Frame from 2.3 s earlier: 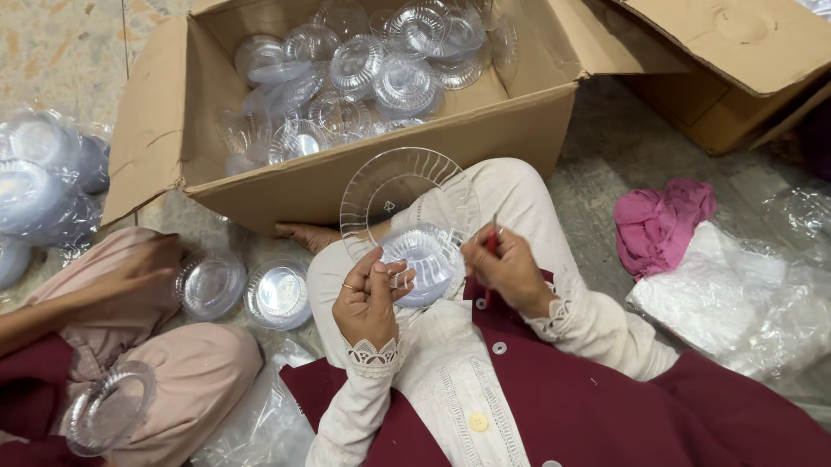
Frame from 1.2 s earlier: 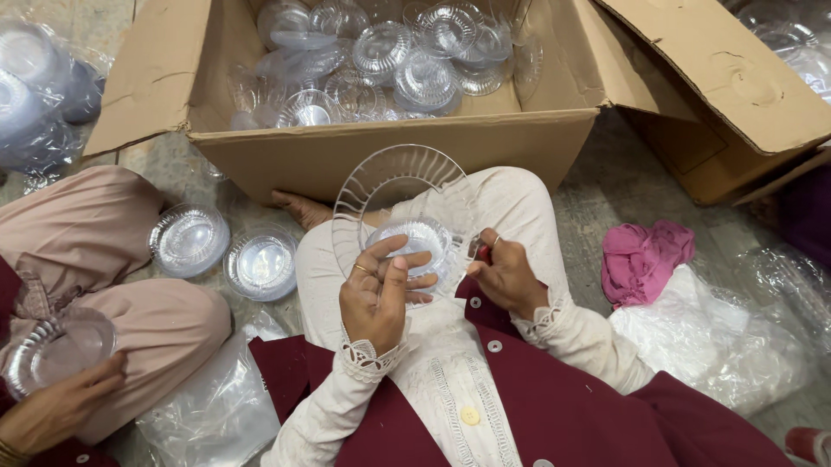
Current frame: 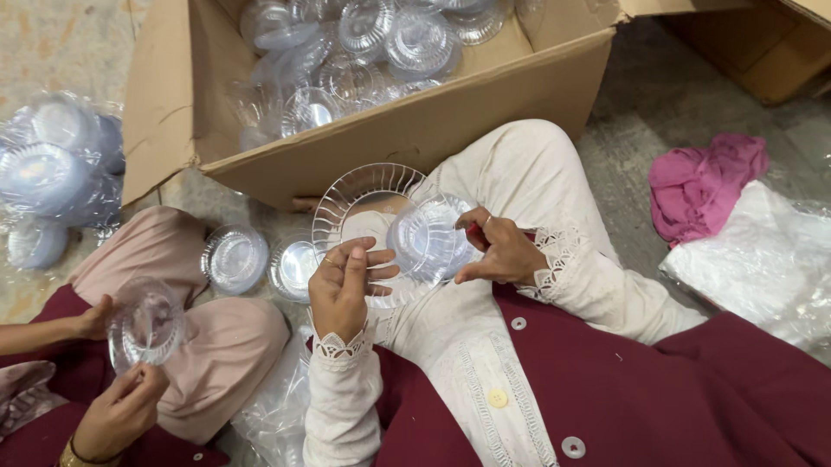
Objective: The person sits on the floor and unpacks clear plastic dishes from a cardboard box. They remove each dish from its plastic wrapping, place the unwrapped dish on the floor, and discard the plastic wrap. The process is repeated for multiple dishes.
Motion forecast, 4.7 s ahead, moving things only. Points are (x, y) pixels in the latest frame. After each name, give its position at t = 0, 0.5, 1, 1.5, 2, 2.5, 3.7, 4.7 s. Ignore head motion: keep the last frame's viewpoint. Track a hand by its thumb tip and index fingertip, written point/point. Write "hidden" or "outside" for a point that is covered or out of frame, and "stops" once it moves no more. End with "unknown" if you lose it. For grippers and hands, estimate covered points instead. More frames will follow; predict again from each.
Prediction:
clear plastic plate: (379, 233) (382, 226) (358, 207) (290, 262) (303, 266) stops
clear plastic plate: hidden hidden (440, 235) (440, 235) (448, 247) (432, 250) (437, 250) (428, 237)
small red-handled knife: (475, 231) (467, 235) (461, 250) (537, 185) (530, 193) (481, 194) (520, 208) (505, 220)
left hand: (358, 251)/(371, 243) (365, 256)/(375, 244) (222, 313)/(235, 299) (144, 351)/(155, 340) (217, 314)/(237, 291) (374, 227)/(379, 227) (403, 270)/(411, 261) (398, 259)/(405, 249)
right hand: (457, 284)/(461, 227) (450, 274)/(464, 237) (454, 254)/(460, 253) (522, 175)/(526, 193) (511, 182)/(515, 196) (461, 204)/(463, 209) (513, 248)/(497, 199) (501, 264)/(511, 227)

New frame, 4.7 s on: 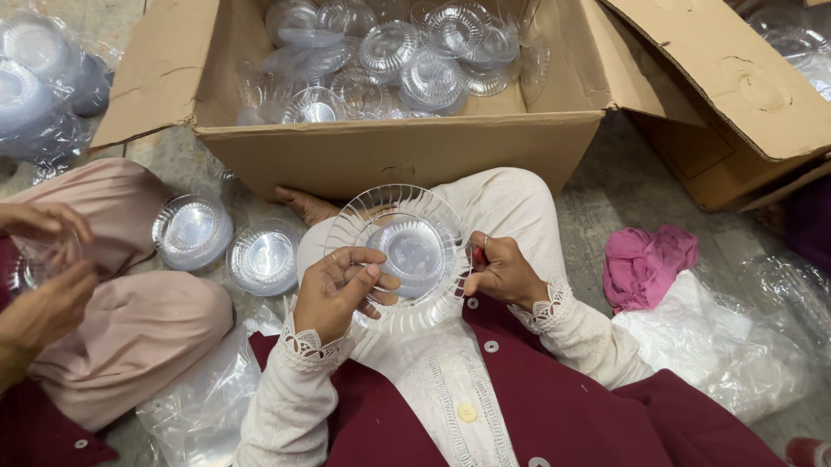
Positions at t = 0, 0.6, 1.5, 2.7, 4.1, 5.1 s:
clear plastic plate: (396, 258) (391, 228) (419, 282) (385, 245) (396, 209) (266, 253)
small red-handled knife: (478, 254) (467, 258) (475, 221) (465, 253) (470, 228) (496, 217)
left hand: (372, 267)/(380, 260) (376, 253)/(378, 241) (375, 246)/(394, 239) (352, 246)/(364, 234) (370, 239)/(381, 220) (383, 228)/(348, 204)
right hand: (467, 294)/(480, 263) (441, 289)/(467, 265) (458, 223)/(452, 223) (449, 284)/(465, 257) (447, 229)/(446, 232) (475, 221)/(480, 226)

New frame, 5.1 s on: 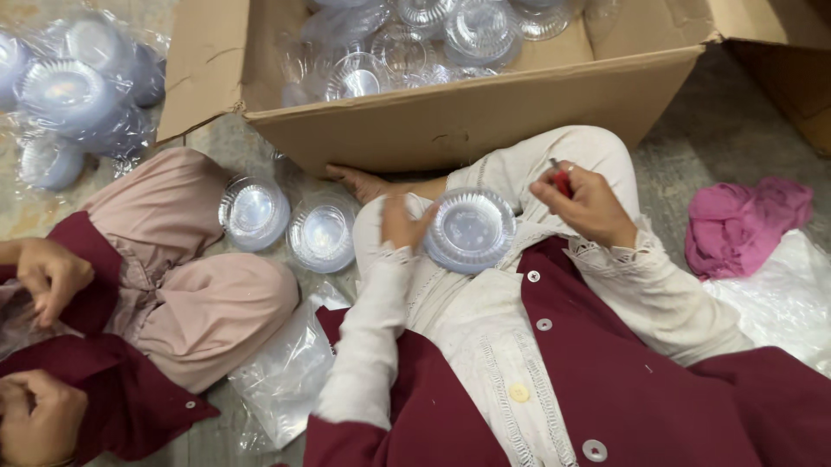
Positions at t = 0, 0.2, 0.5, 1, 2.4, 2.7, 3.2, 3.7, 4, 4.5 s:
clear plastic plate: (469, 228) (470, 229) (445, 216) (473, 224) (422, 181) (315, 206) (321, 233) stops
small red-handled knife: (560, 182) (549, 195) (574, 199) (556, 213) (556, 218) (579, 210) (556, 221) (548, 221) (573, 223) (551, 198)
left hand: (435, 199)/(398, 176) (448, 196)/(436, 189) (399, 202)/(403, 201) (385, 206)/(421, 206) (373, 216)/(368, 194) (305, 221)/(283, 221) (445, 199)/(428, 185) (448, 204)/(424, 189) (417, 182)/(411, 178) (401, 204)/(400, 202)
right hand: (536, 188)/(541, 193) (529, 203)/(535, 205) (546, 200)/(552, 206) (529, 213)/(529, 219) (533, 217)/(531, 227) (552, 206)/(555, 213) (531, 226)/(535, 232) (525, 226)/(529, 232) (545, 224)/(548, 231) (526, 200)/(530, 203)

